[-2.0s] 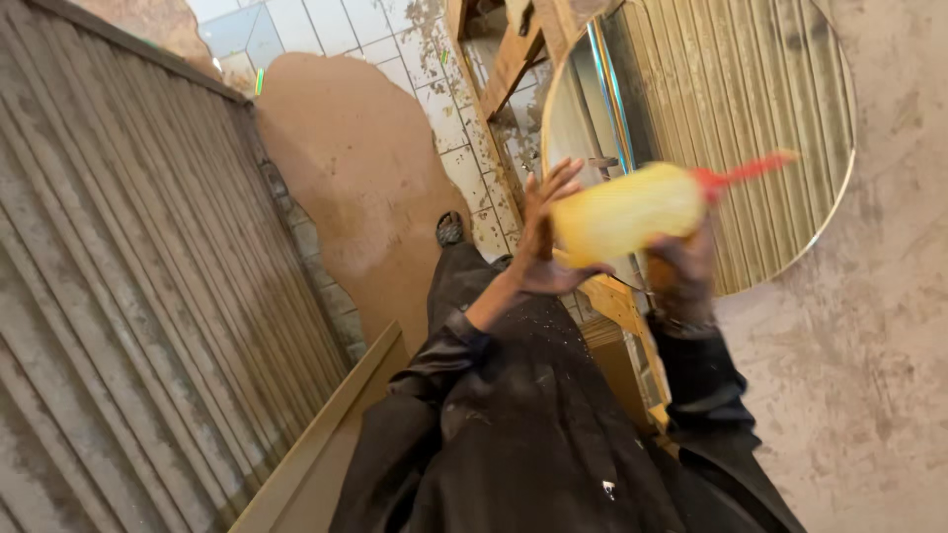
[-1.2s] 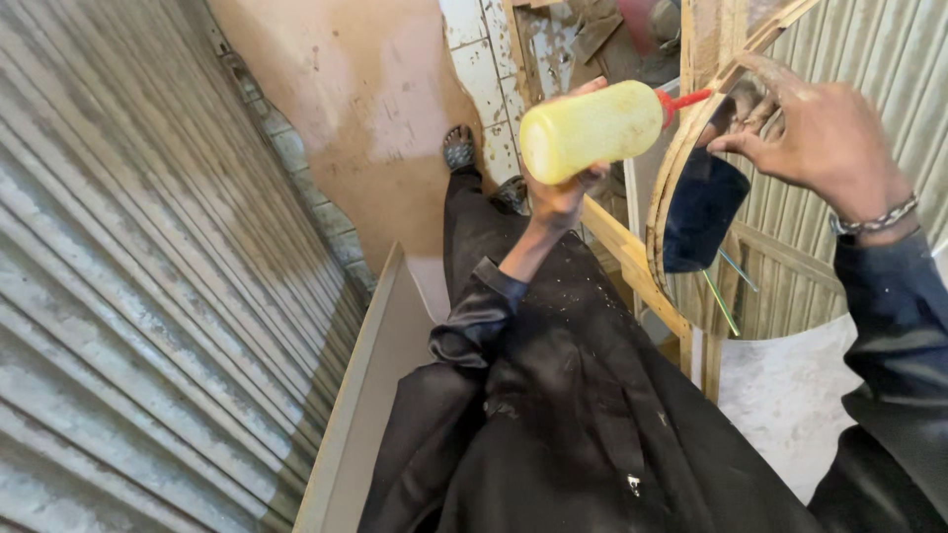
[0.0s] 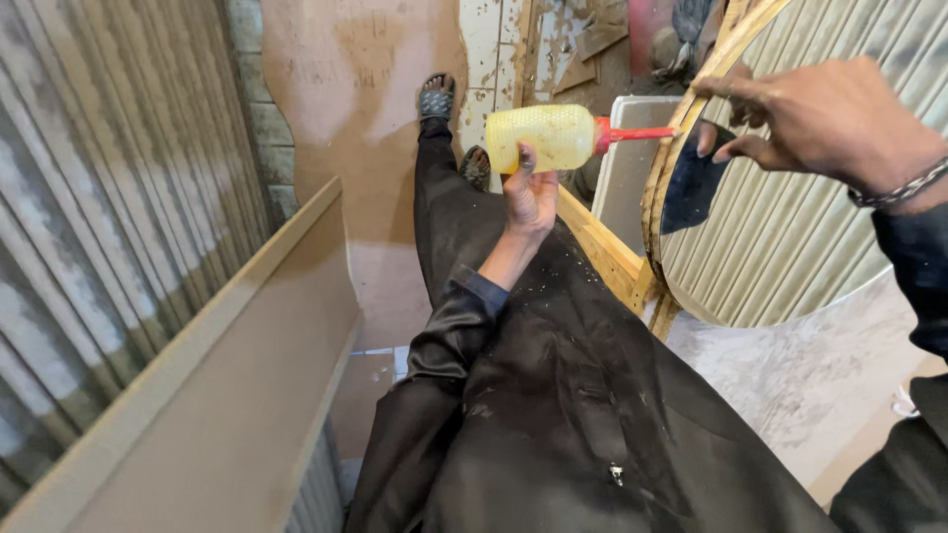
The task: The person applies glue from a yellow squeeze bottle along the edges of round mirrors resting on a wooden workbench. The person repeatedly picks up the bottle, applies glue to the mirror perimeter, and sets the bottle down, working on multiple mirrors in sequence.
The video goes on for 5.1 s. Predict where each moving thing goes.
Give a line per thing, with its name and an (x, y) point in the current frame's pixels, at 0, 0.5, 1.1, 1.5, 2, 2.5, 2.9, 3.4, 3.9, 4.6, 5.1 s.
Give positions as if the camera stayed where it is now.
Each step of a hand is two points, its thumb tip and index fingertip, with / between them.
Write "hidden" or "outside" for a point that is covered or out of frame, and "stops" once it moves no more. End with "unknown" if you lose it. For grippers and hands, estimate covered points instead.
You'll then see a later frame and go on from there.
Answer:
yellow glue bottle with red nozzle: (548, 138) (546, 177) (558, 211) (496, 187) (496, 138) (627, 12) outside (638, 27) (589, 83) (552, 146) (544, 184)
left hand: (526, 146)/(526, 122) (522, 181)/(533, 156) (532, 206)/(555, 190) (480, 213)/(493, 166) (501, 179)/(474, 104) (650, 74)/outside (679, 49)/outside (634, 63)/(614, 12) (580, 107)/(575, 63) (539, 158)/(530, 129) (528, 195)/(531, 167)
right hand: (734, 162)/(709, 80) (726, 172)/(686, 118) (710, 231)/(654, 197) (740, 91)/(725, 72) (740, 91)/(692, 71) (784, 129)/(780, 119) (762, 85)/outside (764, 91)/(747, 7) (777, 118)/(759, 24) (759, 157)/(706, 73) (741, 156)/(677, 89)

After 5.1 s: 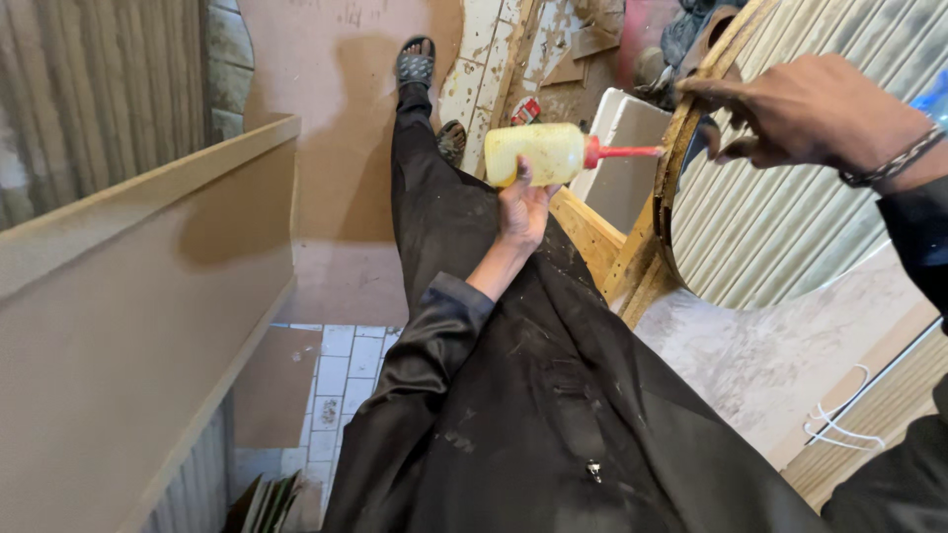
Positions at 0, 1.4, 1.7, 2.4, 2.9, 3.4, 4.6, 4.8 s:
yellow glue bottle with red nozzle: (541, 154) outside outside outside (626, 11) (558, 115) (524, 130) (534, 82)
left hand: (524, 159)/(529, 135) (603, 71)/outside (727, 2)/outside (690, 22)/outside (594, 76)/(576, 19) (535, 139)/(535, 101) (480, 112)/(511, 110) (491, 54)/(532, 62)
right hand: (741, 156)/(695, 77) (862, 36)/(852, 20) (861, 58)/outside (809, 76)/(821, 12) (808, 110)/(762, 45) (769, 122)/(718, 62) (812, 13)/outside (839, 15)/outside

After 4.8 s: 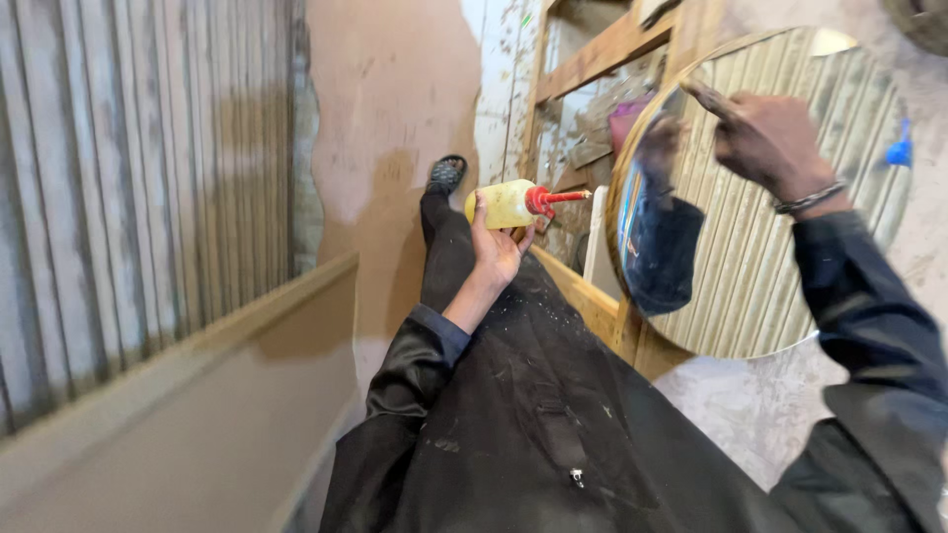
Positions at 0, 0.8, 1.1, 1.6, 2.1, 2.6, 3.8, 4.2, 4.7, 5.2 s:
yellow glue bottle with red nozzle: (508, 204) outside outside stops
round mirror with wooden backing: (761, 192) (761, 192) (761, 192) (772, 202) (730, 282) (709, 279) (767, 235) (767, 232) (786, 227) (810, 221)
left hand: (477, 191)/(513, 189) outside outside/(729, 4) (473, 449)/(447, 463) (547, 231)/(565, 236) (681, 145)/(680, 164) (601, 261)/(611, 167) (599, 260)/(613, 161) (626, 277)/(634, 182) (584, 154)/(582, 162)
right hand: (721, 119)/(707, 91) (665, 329)/(683, 328) (572, 314)/(568, 303) (616, 229)/(610, 220) (618, 372)/(614, 369) (581, 361)/(581, 359) (712, 343)/(755, 377) (707, 344)/(752, 374) (733, 349)/(787, 383) outside

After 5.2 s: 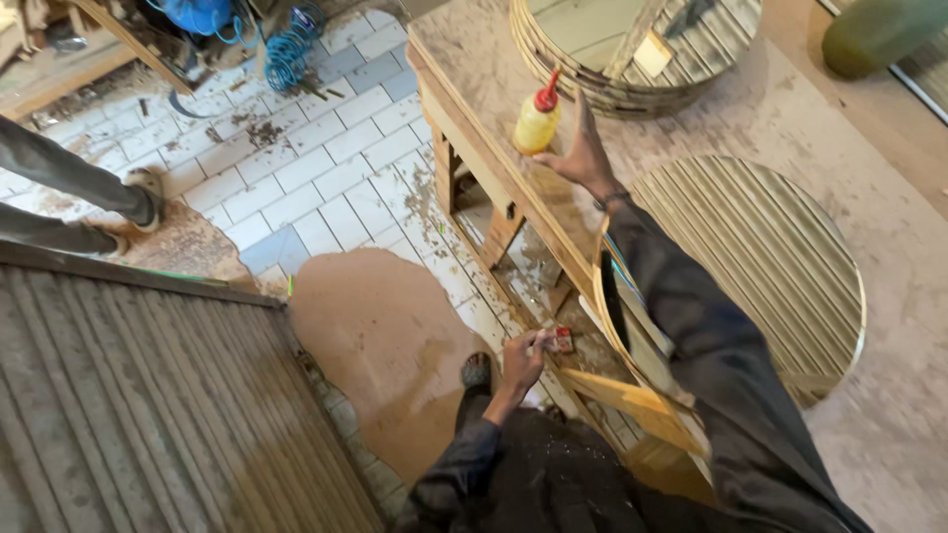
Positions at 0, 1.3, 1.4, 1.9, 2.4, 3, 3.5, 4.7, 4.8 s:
yellow glue bottle with red nozzle: (538, 121) (559, 398) (568, 404) (597, 405) (623, 422) (602, 401) (549, 421) (588, 329) (586, 334)
left hand: (547, 330)/(552, 333) (539, 435)/(541, 377) (539, 430)/(548, 375) (563, 414)/(586, 371) (587, 411)/(604, 380) (576, 407)/(597, 377) (530, 429)/(530, 394) (615, 341)/(562, 321) (615, 348)/(562, 326)
right hand: (522, 150)/(581, 56) (646, 389)/(629, 353) (653, 401)/(636, 374) (678, 433)/(673, 414) (726, 463)/(698, 442) (683, 424)/(697, 429) (683, 351)/(650, 307) (670, 291)/(635, 251) (666, 295)/(629, 254)

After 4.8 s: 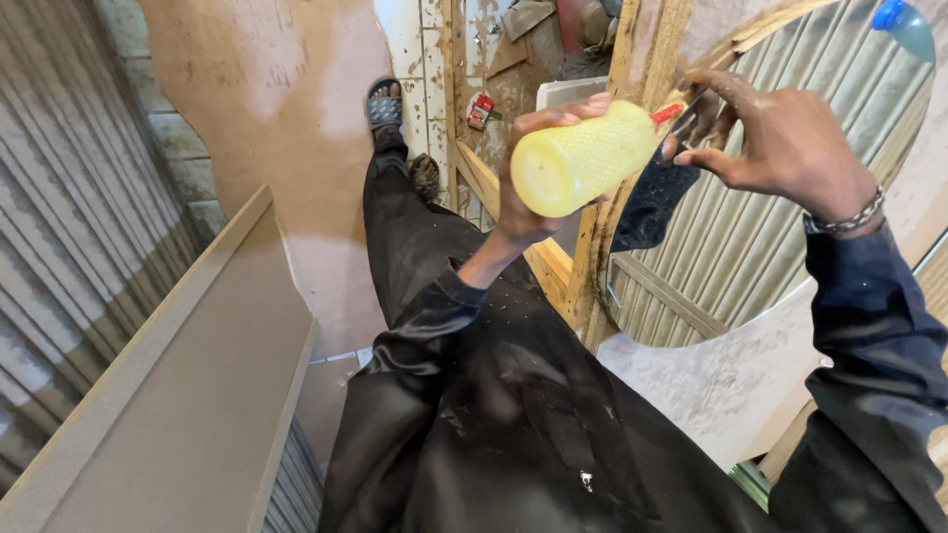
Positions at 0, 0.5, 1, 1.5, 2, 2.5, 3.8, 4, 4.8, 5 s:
yellow glue bottle with red nozzle: (585, 155) (538, 175) (517, 221) (509, 242) (514, 251) (517, 259) (580, 115) (587, 108) (523, 180) (516, 190)
left hand: (610, 201)/(569, 125) (551, 203)/(516, 145) (522, 244)/(497, 191) (501, 260)/(498, 213) (499, 260)/(505, 234) (499, 261)/(511, 240) (606, 171)/(562, 75) (605, 157)/(567, 75) (522, 207)/(507, 151) (513, 215)/(504, 159)
right hand: (687, 161)/(700, 72) (682, 187)/(662, 108) (656, 216)/(640, 147) (661, 249)/(625, 180) (668, 257)/(615, 224) (679, 283)/(622, 266) (749, 124)/(738, 53) (717, 141)/(720, 50) (701, 184)/(690, 80) (702, 195)/(673, 106)

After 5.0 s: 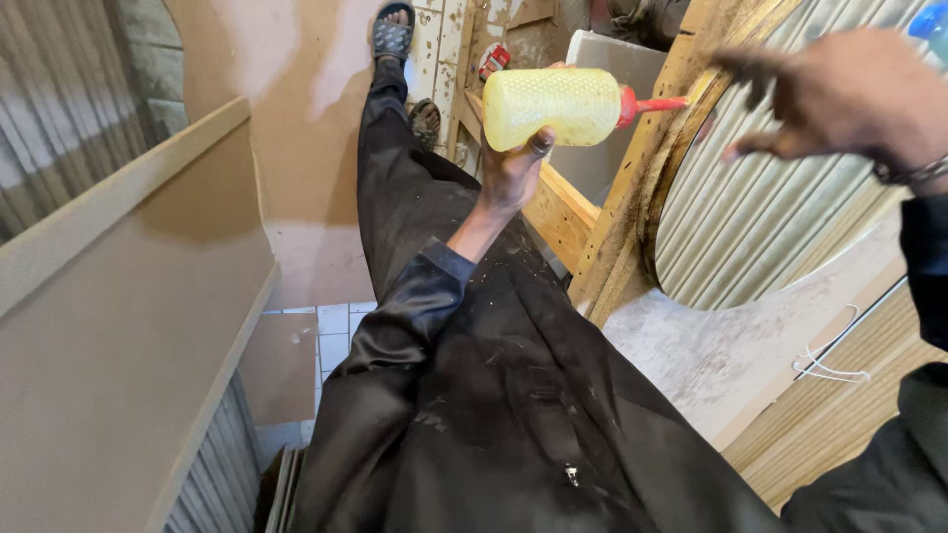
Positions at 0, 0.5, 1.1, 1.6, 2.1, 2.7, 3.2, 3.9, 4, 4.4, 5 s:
yellow glue bottle with red nozzle: (557, 108) (531, 154) (532, 195) (514, 190) (570, 160) (574, 181) (551, 217) (505, 190) (498, 183) (501, 137) outside
left hand: (551, 134)/(547, 72) (515, 166)/(514, 134) (516, 194)/(540, 172) (503, 188)/(517, 167) (579, 215)/(541, 127) (587, 216)/(554, 157) (551, 244)/(534, 192) (479, 195)/(507, 171) (468, 187)/(502, 163) (464, 133)/(501, 108) outside
right hand: (745, 156)/(733, 52) (715, 192)/(690, 94) (697, 233)/(655, 161) (689, 271)/(641, 220) (726, 179)/(714, 98) (714, 173)/(711, 66) (721, 206)/(689, 121) (714, 213)/(682, 182) (748, 125)/(728, 102) (784, 53)/(761, 27) (695, 194)/(704, 156)

